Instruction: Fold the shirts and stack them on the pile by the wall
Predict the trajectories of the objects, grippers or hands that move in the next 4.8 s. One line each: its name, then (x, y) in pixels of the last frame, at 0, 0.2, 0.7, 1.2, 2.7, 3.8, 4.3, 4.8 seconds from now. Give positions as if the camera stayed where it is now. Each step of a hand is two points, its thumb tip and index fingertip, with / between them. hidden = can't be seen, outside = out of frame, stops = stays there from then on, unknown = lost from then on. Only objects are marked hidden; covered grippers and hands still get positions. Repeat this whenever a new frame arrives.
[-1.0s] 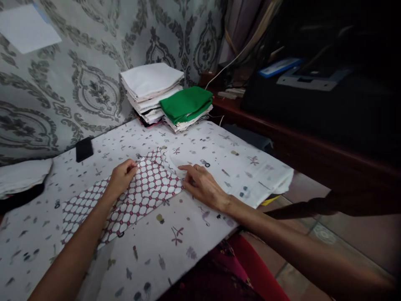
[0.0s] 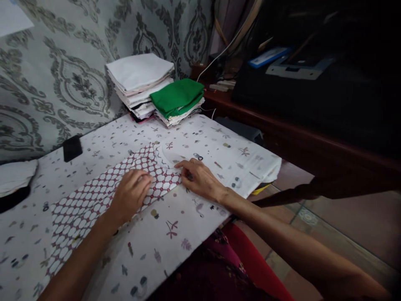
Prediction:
red and white patterned shirt: (114, 196) (113, 197) (113, 198) (119, 195) (122, 196) (104, 207) stops
left hand: (150, 183)/(154, 182) (157, 193)/(164, 187) (172, 205)/(180, 184) (141, 152)/(149, 149) (59, 193)/(57, 183) (95, 210)/(85, 225) (76, 217)/(76, 213) (95, 205)/(85, 190)
right hand: (184, 176)/(173, 169) (184, 177)/(173, 170) (189, 166)/(180, 161) (173, 154)/(165, 155) (147, 153)/(147, 153) (103, 208)/(97, 198) (100, 214)/(93, 202) (96, 196)/(96, 186)

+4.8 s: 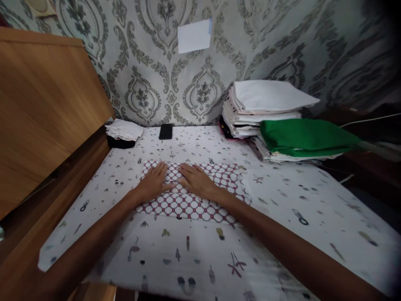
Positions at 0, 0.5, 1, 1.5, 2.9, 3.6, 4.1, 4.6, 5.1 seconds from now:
red and white patterned shirt: (188, 195) (188, 195) (188, 195) (188, 195) (190, 190) (213, 193) (213, 191) (207, 196) (198, 193)
left hand: (174, 184)/(168, 166) (156, 175)/(155, 165) (176, 201)/(170, 198) (149, 200)/(147, 195) unknown
right hand: (179, 178)/(177, 169) (180, 176)/(177, 169) (180, 184)/(175, 178) (178, 186)/(176, 179) (141, 204)/(136, 202) (191, 216)/(200, 215) (193, 215)/(194, 206) (195, 164)/(193, 158) (190, 161)/(186, 153)

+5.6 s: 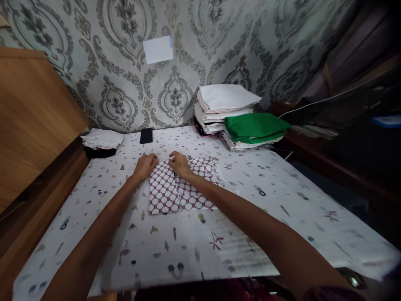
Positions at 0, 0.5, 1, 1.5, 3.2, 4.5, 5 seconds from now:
red and white patterned shirt: (180, 186) (189, 184) (189, 183) (189, 184) (193, 181) (214, 184) (210, 173)
left hand: (157, 160)/(158, 160) (162, 196)/(160, 181) (149, 226)/(160, 212) (146, 230)/(159, 209) (162, 181)/(157, 180) (222, 179)/(215, 167) (233, 203)/(228, 183)
right hand: (172, 161)/(169, 156) (162, 184)/(159, 177) (161, 184)/(160, 177) (161, 185)/(159, 176) (167, 169)/(163, 167) (217, 164)/(217, 153) (221, 164)/(217, 151)

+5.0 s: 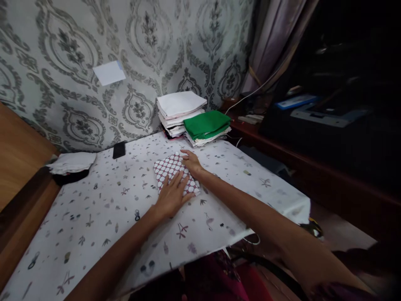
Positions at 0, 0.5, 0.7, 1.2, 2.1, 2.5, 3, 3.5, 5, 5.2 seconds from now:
red and white patterned shirt: (175, 172) (174, 186) (173, 183) (173, 185) (173, 184) (178, 183) (162, 186) (192, 137) (208, 121) (208, 121)
left hand: (193, 192)/(189, 177) (165, 172)/(168, 175) (151, 160)/(154, 159) (159, 159)/(158, 164) (162, 208)/(163, 204) (169, 192)/(164, 193) (144, 189)/(146, 186) (180, 140)/(176, 132) (75, 163)/(78, 161) (80, 161)/(85, 162)
right hand: (183, 162)/(180, 151) (172, 166)/(165, 162) (172, 168)/(164, 163) (168, 170)/(164, 166) (168, 171)/(165, 166) (168, 165)/(169, 161) (173, 171)/(174, 165) (214, 126)/(212, 119) (185, 134)/(184, 133) (155, 177)/(147, 174)

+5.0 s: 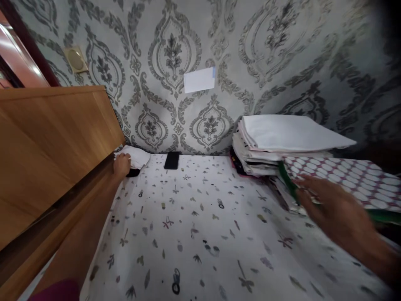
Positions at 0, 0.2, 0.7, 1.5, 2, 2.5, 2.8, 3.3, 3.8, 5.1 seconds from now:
white shirt with black lettering: (135, 156) (133, 157) (134, 154) (192, 259) (183, 158) (176, 175) (186, 234) (185, 249) (183, 241) (178, 245)
left hand: (131, 161)/(134, 160) (135, 160)/(138, 161) (133, 145)/(131, 148) (148, 122)/(149, 129) (117, 108)/(108, 122) (125, 128)/(117, 138) (117, 208)/(112, 213) (146, 193)/(145, 192) (145, 186)/(144, 182) (165, 219)/(167, 204)
right hand: (289, 191)/(283, 184) (213, 236)/(202, 224) (203, 235)/(195, 227) (235, 234)/(228, 232) (283, 149)/(275, 137) (249, 150)/(246, 137) (277, 220)/(261, 202) (244, 213)/(245, 203) (241, 209)/(241, 206) outside/(166, 265)

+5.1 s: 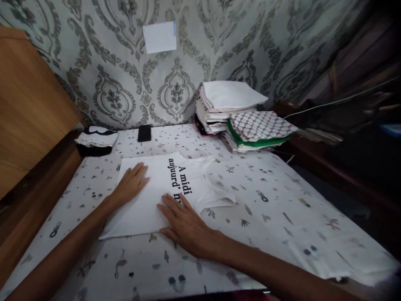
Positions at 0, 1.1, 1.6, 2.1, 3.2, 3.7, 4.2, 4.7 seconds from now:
white shirt with black lettering: (164, 191) (165, 191) (149, 195) (141, 189) (145, 192) (144, 192) (141, 205) (135, 210)
left hand: (149, 180)/(149, 169) (213, 159)/(216, 161) (155, 150)/(154, 146) (132, 161)/(129, 160) (130, 165)/(132, 162) (126, 165)/(126, 163) (109, 210)/(117, 211) (99, 216)/(110, 214)
right hand: (161, 229)/(157, 206) (234, 200)/(235, 201) (167, 197)/(159, 189) (123, 210)/(116, 201) (166, 156)/(163, 153) (164, 157)/(164, 153) (179, 207)/(174, 208) (171, 216)/(173, 218)

